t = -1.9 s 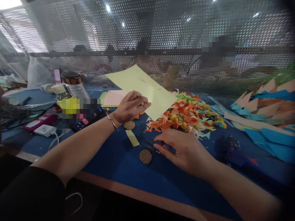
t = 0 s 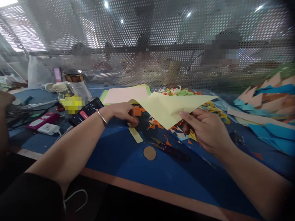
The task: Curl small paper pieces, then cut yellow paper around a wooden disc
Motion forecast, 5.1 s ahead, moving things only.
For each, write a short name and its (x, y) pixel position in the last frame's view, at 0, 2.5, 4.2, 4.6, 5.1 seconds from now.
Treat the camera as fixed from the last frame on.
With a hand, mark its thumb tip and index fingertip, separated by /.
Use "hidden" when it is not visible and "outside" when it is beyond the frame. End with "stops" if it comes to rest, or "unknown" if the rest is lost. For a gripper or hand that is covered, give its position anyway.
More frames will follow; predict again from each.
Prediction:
pale yellow paper sheet: (171, 106) (174, 104) (175, 97) (167, 94) (159, 90)
round wooden disc: (133, 122) (161, 121) hidden (159, 115) (154, 110)
dark thread snips: (169, 149) (169, 149) (169, 149) (169, 146) (170, 140)
left hand: (136, 123)/(132, 120) (168, 115)/(165, 116) unknown
right hand: (178, 112)/(183, 123) (166, 123)/(175, 137) (169, 124)/(174, 133) (168, 148)/(172, 150) (167, 145)/(170, 146)

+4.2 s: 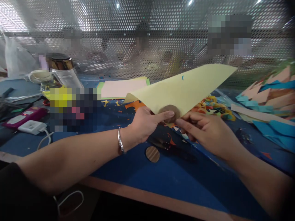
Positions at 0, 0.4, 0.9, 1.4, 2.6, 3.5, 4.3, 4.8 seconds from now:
pale yellow paper sheet: (182, 91) (174, 87) (164, 82) (154, 86) (155, 84) (170, 86) (175, 85) (177, 87)
round wooden disc: hidden (165, 112) (159, 106) (157, 106) (162, 104) (169, 110) stops
dark thread snips: (172, 149) (172, 145) (174, 139) (180, 129) (188, 116) (186, 115) stops
right hand: (174, 122)/(179, 131) (171, 146)/(174, 149) (171, 144)/(173, 145) (174, 128)/(182, 138) (184, 110)/(194, 128) stops

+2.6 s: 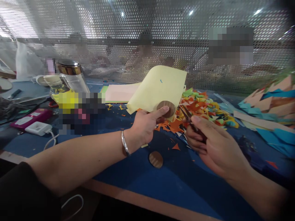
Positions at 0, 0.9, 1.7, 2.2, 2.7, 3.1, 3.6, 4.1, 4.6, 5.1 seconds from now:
pale yellow paper sheet: (159, 90) (174, 93) (179, 91) (181, 93) (181, 98) (180, 98) (175, 96) (172, 98) (177, 99) (177, 98)
round wooden disc: (165, 109) (173, 115) (174, 114) (173, 114) (172, 114) (172, 114) (167, 112) (167, 113) (168, 113) (167, 111)
left hand: (174, 106)/(167, 108) (187, 112)/(176, 110) (185, 111)/(175, 112) (184, 111)/(176, 113) (181, 112)/(176, 113) (182, 112)/(176, 113) (177, 110)/(175, 111) (180, 111)/(178, 111) (178, 112)/(176, 112) (177, 110)/(174, 108)
right hand: (188, 116)/(197, 134) (189, 116)/(196, 135) (189, 116)/(197, 135) (188, 117)/(196, 133) (187, 118)/(195, 132) (187, 117)/(196, 133) (187, 117)/(190, 131) (186, 118)/(188, 129) (193, 116)/(200, 135) (188, 118)/(198, 133)

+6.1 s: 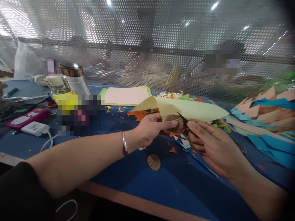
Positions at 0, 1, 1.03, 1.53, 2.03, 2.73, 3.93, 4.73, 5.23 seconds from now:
pale yellow paper sheet: (180, 109) (173, 107) (173, 107) (172, 106) (173, 107) (175, 111) stops
left hand: (184, 123)/(179, 120) (181, 122)/(179, 120) (181, 122)/(179, 120) (178, 123)/(176, 122) (180, 124)/(177, 123) (180, 127)/(178, 124) (179, 128)/(179, 125) (183, 125)/(177, 129) (186, 126)/(180, 130)
right hand: (186, 123)/(192, 136) (187, 123)/(186, 131) (188, 123)/(186, 131) (188, 124)/(186, 132) (186, 125)/(186, 132) (187, 127)/(186, 133) (188, 128)/(187, 134) (192, 126)/(188, 131) (192, 127)/(187, 131)

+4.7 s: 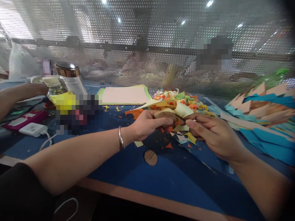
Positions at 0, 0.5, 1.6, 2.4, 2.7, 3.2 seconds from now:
left hand: (177, 121)/(172, 126) (180, 122)/(175, 126) (183, 123)/(176, 125) (179, 124)/(176, 125) stops

